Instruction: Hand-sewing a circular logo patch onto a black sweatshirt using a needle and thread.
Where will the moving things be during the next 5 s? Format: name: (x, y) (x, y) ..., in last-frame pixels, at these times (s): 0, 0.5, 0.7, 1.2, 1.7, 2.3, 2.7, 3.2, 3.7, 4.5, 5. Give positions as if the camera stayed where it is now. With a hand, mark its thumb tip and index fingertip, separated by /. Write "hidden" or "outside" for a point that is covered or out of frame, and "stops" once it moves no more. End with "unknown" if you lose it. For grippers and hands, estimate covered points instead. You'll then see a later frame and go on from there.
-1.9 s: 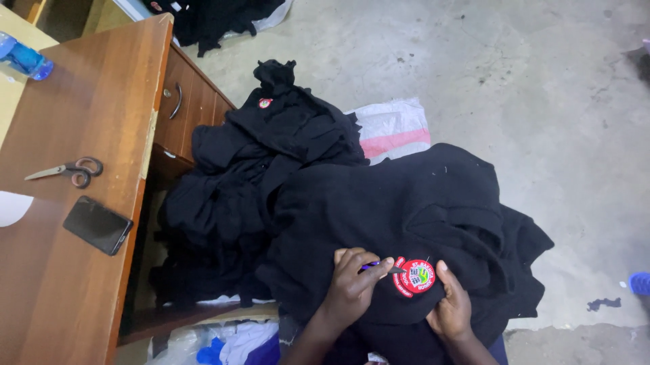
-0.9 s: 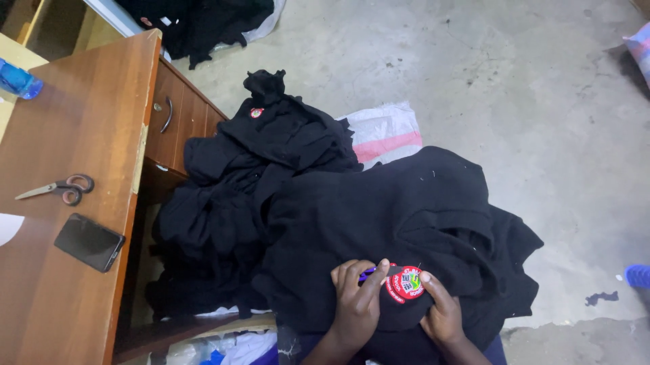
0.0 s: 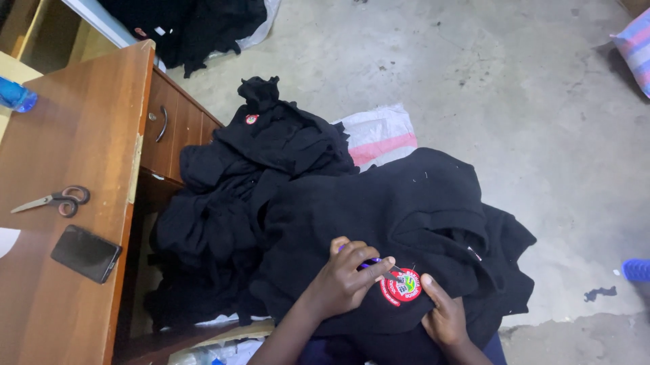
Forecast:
purple-handled thread snips: (375, 263) (376, 264) (376, 263) (382, 266) (381, 264) (376, 274) (380, 290) (385, 295) stops
left hand: (381, 272)/(393, 263) (381, 272)/(394, 264) (376, 270)/(395, 265) (381, 268)/(399, 270) (377, 267)/(397, 265) (381, 281)/(388, 266) (390, 296)/(391, 278) (397, 299)/(391, 280) (399, 302)/(393, 282) (397, 308)/(392, 286) (396, 304)/(389, 282)

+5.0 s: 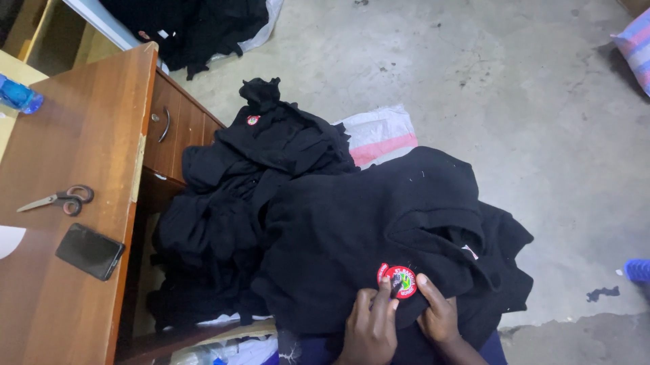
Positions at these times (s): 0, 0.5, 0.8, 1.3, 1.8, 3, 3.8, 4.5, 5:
purple-handled thread snips: (383, 297) (385, 297) (384, 298) (388, 297) (381, 297) (383, 295) (380, 296) (374, 292) (367, 295)
left hand: (395, 303)/(388, 282) (398, 306)/(391, 283) (398, 306)/(390, 283) (398, 304)/(396, 285) (393, 303)/(386, 282) (396, 304)/(389, 282) (391, 303)/(382, 283) (380, 297)/(380, 279) (371, 296)/(377, 280)

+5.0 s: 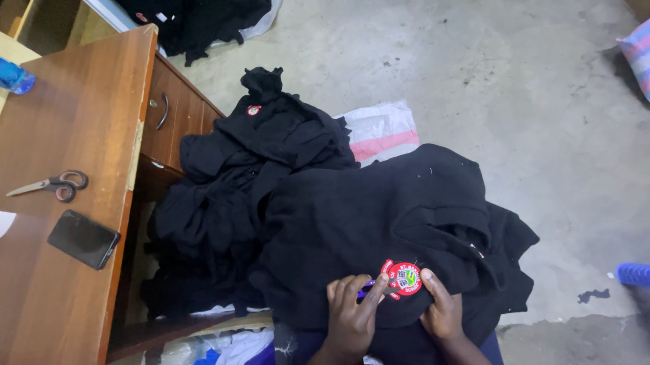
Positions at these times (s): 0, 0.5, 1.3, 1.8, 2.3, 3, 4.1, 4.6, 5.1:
right hand: (410, 289)/(425, 271) (409, 292)/(426, 271) (409, 289)/(425, 270) (409, 291)/(425, 271) (408, 294)/(425, 273) (407, 295)/(425, 273) (408, 291)/(426, 271) (420, 276)/(423, 265) (413, 285)/(425, 268)

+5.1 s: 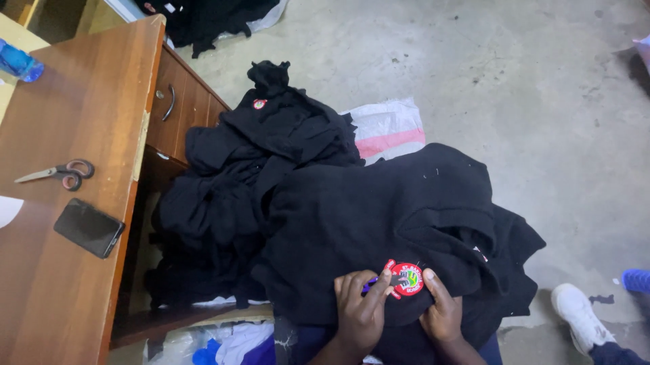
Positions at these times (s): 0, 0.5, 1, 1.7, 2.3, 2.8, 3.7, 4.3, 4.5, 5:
purple-handled thread snips: (378, 282) (378, 287) (377, 293) (379, 293) (376, 292) (379, 290) (391, 288) stops
left hand: (388, 286)/(390, 274) (390, 292)/(390, 277) (388, 302)/(389, 282) (393, 298)/(394, 285) (389, 293)/(389, 281) (391, 290)/(392, 282) (399, 293)/(407, 281) stops
right hand: (414, 287)/(427, 270) (421, 285)/(414, 265) (418, 296)/(417, 276) (420, 295)/(419, 266) (425, 291)/(412, 269) (425, 292)/(417, 263) (433, 283)/(432, 263) (433, 284)/(433, 265) (436, 279)/(431, 261) (430, 294)/(435, 275)

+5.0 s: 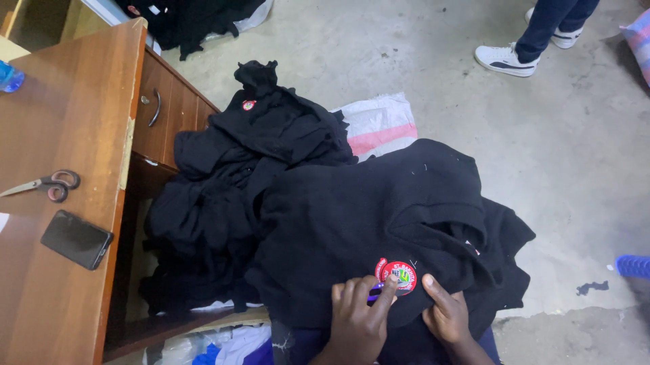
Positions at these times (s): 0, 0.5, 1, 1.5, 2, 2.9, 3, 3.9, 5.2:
purple-handled thread snips: (381, 290) (381, 285) (381, 285) (377, 282) (359, 289) (359, 273) (362, 271) (365, 266) (365, 263)
left hand: (393, 292)/(395, 278) (388, 291)/(399, 279) (386, 288)/(396, 277) (390, 286)/(393, 277) (368, 292)/(367, 276) (365, 285)/(378, 278) (367, 283)/(378, 279) (371, 280)/(380, 273) (373, 276)/(380, 271)
right hand: (423, 291)/(427, 272) (429, 277)/(422, 257) (428, 276)/(423, 257) (420, 294)/(425, 275) (414, 303)/(410, 284) (411, 290)/(408, 277) (407, 303)/(413, 284) (407, 301)/(414, 283) (408, 282)/(403, 268)

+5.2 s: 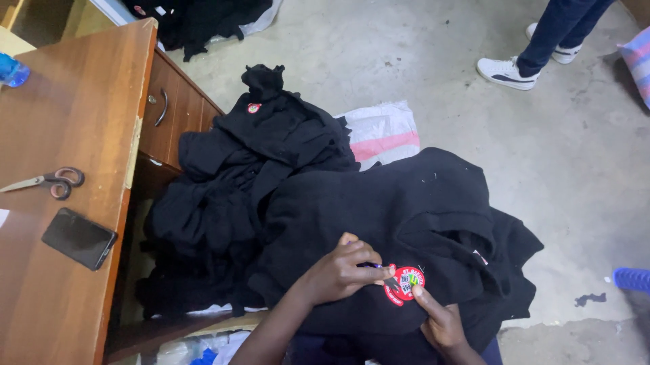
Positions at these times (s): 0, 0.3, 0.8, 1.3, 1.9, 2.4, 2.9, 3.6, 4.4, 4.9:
purple-handled thread snips: (376, 267) (378, 270) (376, 269) (381, 269) (385, 268) (388, 269) (389, 271) (369, 296) (390, 243) hidden
left hand: (384, 280)/(391, 275) (381, 274)/(396, 277) (382, 275)/(393, 277) (387, 280)/(402, 276) (390, 284)/(402, 278) (390, 275)/(401, 277) (391, 277)/(404, 279) (385, 300)/(379, 282) (388, 267)/(399, 258) (388, 295)/(393, 265)
right hand: (415, 288)/(409, 273) (415, 286)/(407, 267) (418, 285)/(410, 265) (435, 281)/(429, 263) (432, 283)/(425, 261) (427, 283)/(422, 262) (426, 283)/(423, 265) (421, 300)/(419, 280) (402, 313)/(400, 283) (413, 315)/(427, 317)

